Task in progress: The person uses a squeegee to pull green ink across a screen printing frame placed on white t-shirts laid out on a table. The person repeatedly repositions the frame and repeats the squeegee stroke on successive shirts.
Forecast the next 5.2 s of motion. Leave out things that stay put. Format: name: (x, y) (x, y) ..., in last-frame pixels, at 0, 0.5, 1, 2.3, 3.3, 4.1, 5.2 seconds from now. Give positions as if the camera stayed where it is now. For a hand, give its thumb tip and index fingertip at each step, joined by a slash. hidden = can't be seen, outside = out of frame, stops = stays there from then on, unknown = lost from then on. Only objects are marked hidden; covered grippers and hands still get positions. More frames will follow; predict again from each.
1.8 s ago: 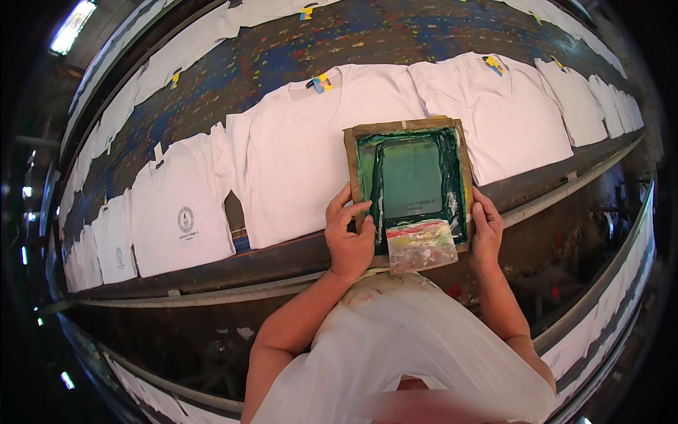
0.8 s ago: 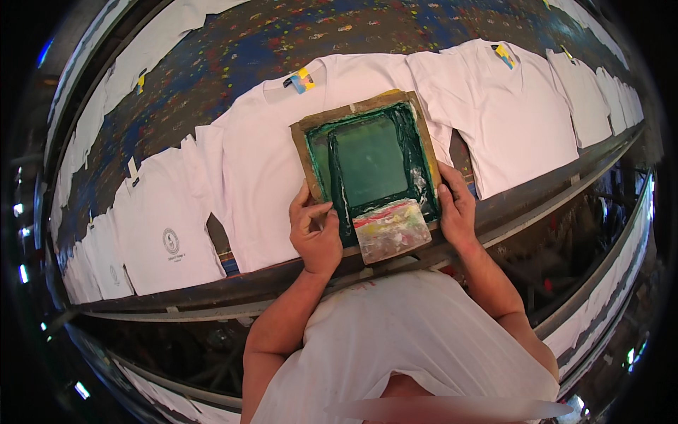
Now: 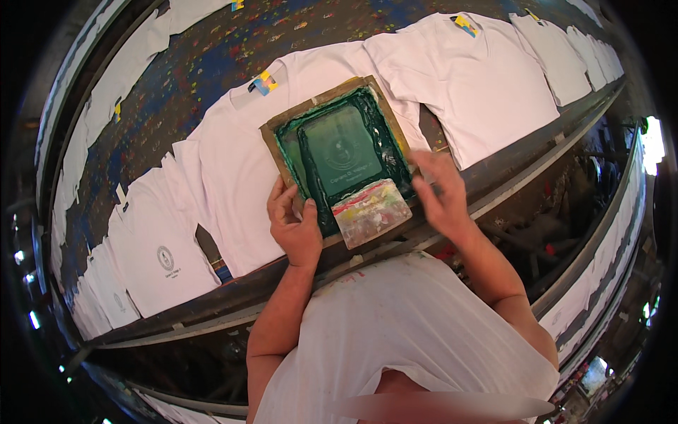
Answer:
wooden screen printing frame with green mesh: (339, 157) (345, 154) (345, 150) (343, 157) (341, 158) (337, 157) (536, 111)
paint-stained squeegee: (371, 213) (360, 197) (331, 129) (344, 173) (350, 198) (364, 216) (548, 154)
left hand: (309, 201)/(294, 186) (285, 166)/(286, 113) (278, 167)/(285, 113) (279, 166)/(285, 120) (276, 172)/(273, 120) (301, 208)/(302, 193) (520, 132)/(524, 119)
right hand: (413, 182)/(408, 160) (392, 198)/(370, 191) (362, 125)/(341, 119) (379, 171)/(351, 165) (385, 200)/(358, 193) (406, 158)/(401, 133) (564, 124)/(558, 114)

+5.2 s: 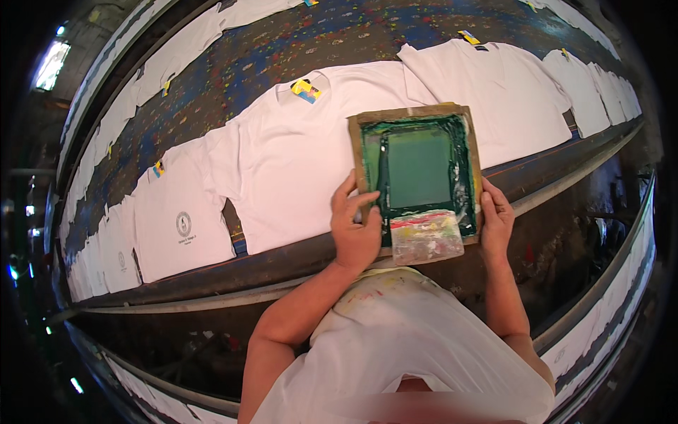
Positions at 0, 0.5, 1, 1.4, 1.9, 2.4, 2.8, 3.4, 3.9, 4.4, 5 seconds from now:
wooden screen printing frame with green mesh: (415, 178) (372, 154) (373, 156) (370, 155) (372, 155) (375, 154) (383, 155) (369, 158) (371, 158) stops
paint-stained squeegee: (426, 237) (391, 212) (390, 213) (389, 212) (386, 205) (381, 188) (384, 162) (361, 141) (383, 199) (374, 171) (358, 121)
left hand: (370, 210)/(372, 194) (336, 194)/(337, 184) (336, 196)/(336, 189) (334, 195)/(334, 193) (336, 190)/(319, 167) (324, 161)/(332, 108) (322, 159)/(333, 110) (311, 164)/(324, 114) (312, 166)/(324, 115) (317, 162)/(327, 115) (314, 167)/(325, 115)
right hand: (480, 193)/(476, 177) (433, 170)/(432, 148) (440, 171)/(433, 151) (438, 171)/(433, 151) (412, 221)/(401, 201) (414, 190)/(395, 180) (416, 159)/(396, 151) (388, 146)/(368, 138) (413, 194)/(394, 188) (408, 175)/(384, 166) (388, 119)/(363, 115)

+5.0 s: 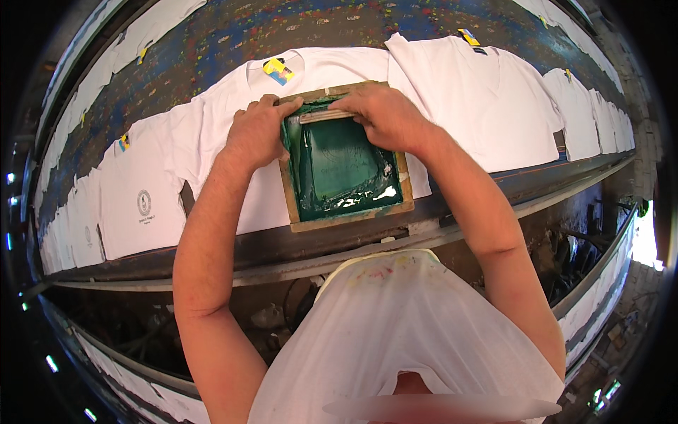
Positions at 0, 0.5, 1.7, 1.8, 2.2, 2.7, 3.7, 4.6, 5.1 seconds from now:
wooden screen printing frame with green mesh: (343, 156) (338, 153) (368, 149) (380, 151) (493, 208) (512, 213) (555, 185) (568, 165) (519, 140)
paint-stained squeegee: (328, 114) (342, 197) (381, 232) (392, 234) (469, 279) (487, 277) (544, 238) (566, 209) (530, 187)
left hand: (277, 157)/(296, 102) (276, 156)/(274, 107) (304, 183)/(303, 166) (317, 184)/(316, 164) (461, 252)/(468, 227) (486, 242)/(494, 233) (552, 202)/(552, 195) (557, 178)/(566, 165) (499, 164)/(505, 152)
right hand: (362, 116)/(334, 108) (373, 207)/(352, 195) (458, 175)/(459, 144) (470, 179)/(471, 149) (527, 247)/(530, 225) (536, 254)/(538, 234) (572, 222)/(565, 205) (585, 195)/(580, 184) (545, 164)/(545, 147)

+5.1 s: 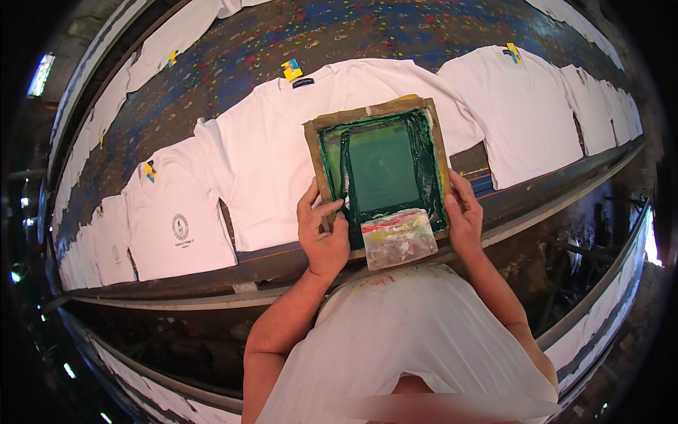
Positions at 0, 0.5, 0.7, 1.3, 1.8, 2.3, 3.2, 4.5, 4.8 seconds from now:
paint-stained squeegee: (398, 238) (392, 231) (390, 231) (389, 229) (387, 223) (372, 161) (367, 145) (376, 222) (382, 228)
left hand: (339, 216)/(341, 202) (335, 209)/(333, 201) (333, 208)/(331, 201) (329, 206)/(329, 202) (332, 201)/(322, 178) (314, 209)/(321, 181) (312, 204)/(321, 179) (322, 198)/(318, 173) (327, 201)/(320, 176)
right hand: (445, 197)/(446, 170) (438, 193)/(439, 168) (442, 192)/(438, 167) (439, 189)/(435, 165) (408, 243)/(395, 226) (401, 160)/(383, 150) (397, 148)/(375, 139) (392, 232)/(377, 221) (399, 245)/(384, 226)

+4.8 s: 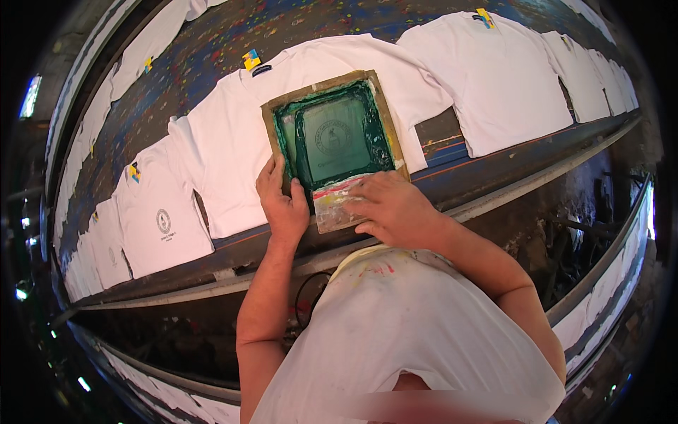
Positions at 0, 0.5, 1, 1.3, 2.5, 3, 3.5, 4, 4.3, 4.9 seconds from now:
wooden screen printing frame with green mesh: (334, 146) (332, 145) (480, 105) (545, 118) (521, 98) (520, 97) (529, 94) (522, 94) stops
paint-stained squeegee: (344, 204) (350, 209) (495, 170) (555, 162) (540, 141) (537, 141) (543, 130) (533, 99) (520, 68) (533, 94)
left hand: (293, 182)/(283, 158) (288, 191)/(291, 172) (443, 140)/(440, 121) (527, 138)/(530, 120) (506, 123)/(509, 119) (503, 122)/(505, 119) (508, 110)/(509, 91) (497, 107)/(496, 95) (496, 109)/(495, 96) (501, 112)/(499, 100)
right hand: (365, 221)/(346, 201) (401, 153)/(393, 136) (524, 123)/(513, 109) (575, 133)/(566, 124) (555, 120)/(550, 103) (552, 117)/(548, 103) (553, 142)/(549, 129) (543, 99)/(536, 94) (531, 75)/(522, 64) (545, 96)/(537, 90)

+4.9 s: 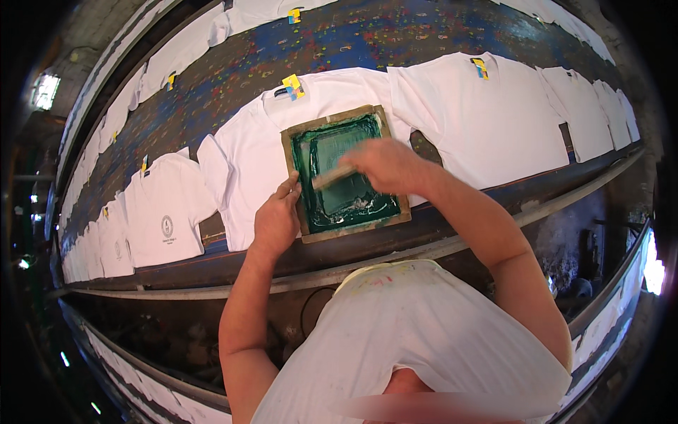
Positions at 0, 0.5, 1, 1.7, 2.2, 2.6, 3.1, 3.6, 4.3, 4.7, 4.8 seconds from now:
wooden screen printing frame with green mesh: (343, 173) (344, 172) (345, 176) (341, 175) (364, 160) (493, 154) (454, 120) (354, 202) (380, 136) (393, 143) (395, 155)
paint-stained squeegee: (336, 174) (347, 212) (336, 159) (353, 226) (375, 227) (501, 209) (472, 189) (396, 250) (413, 197) (429, 216) (431, 225)
left hand: (290, 202)/(298, 186) (295, 209)/(301, 191) (298, 205)/(300, 186) (304, 206)/(305, 187) (318, 200)/(319, 190) (458, 182)/(460, 168) (434, 172)/(421, 156) (367, 274)/(342, 273) (365, 201)/(343, 195) (384, 227)/(363, 219) (389, 240)/(369, 234)
right hand: (366, 170)/(349, 166) (377, 214)/(351, 205) (366, 161)/(343, 153) (379, 232)/(369, 208) (422, 181)/(421, 158) (530, 174)/(526, 158) (537, 175)/(536, 142) (529, 133)/(538, 108) (541, 182)/(549, 155) (492, 143)/(495, 113) (510, 134)/(517, 110)

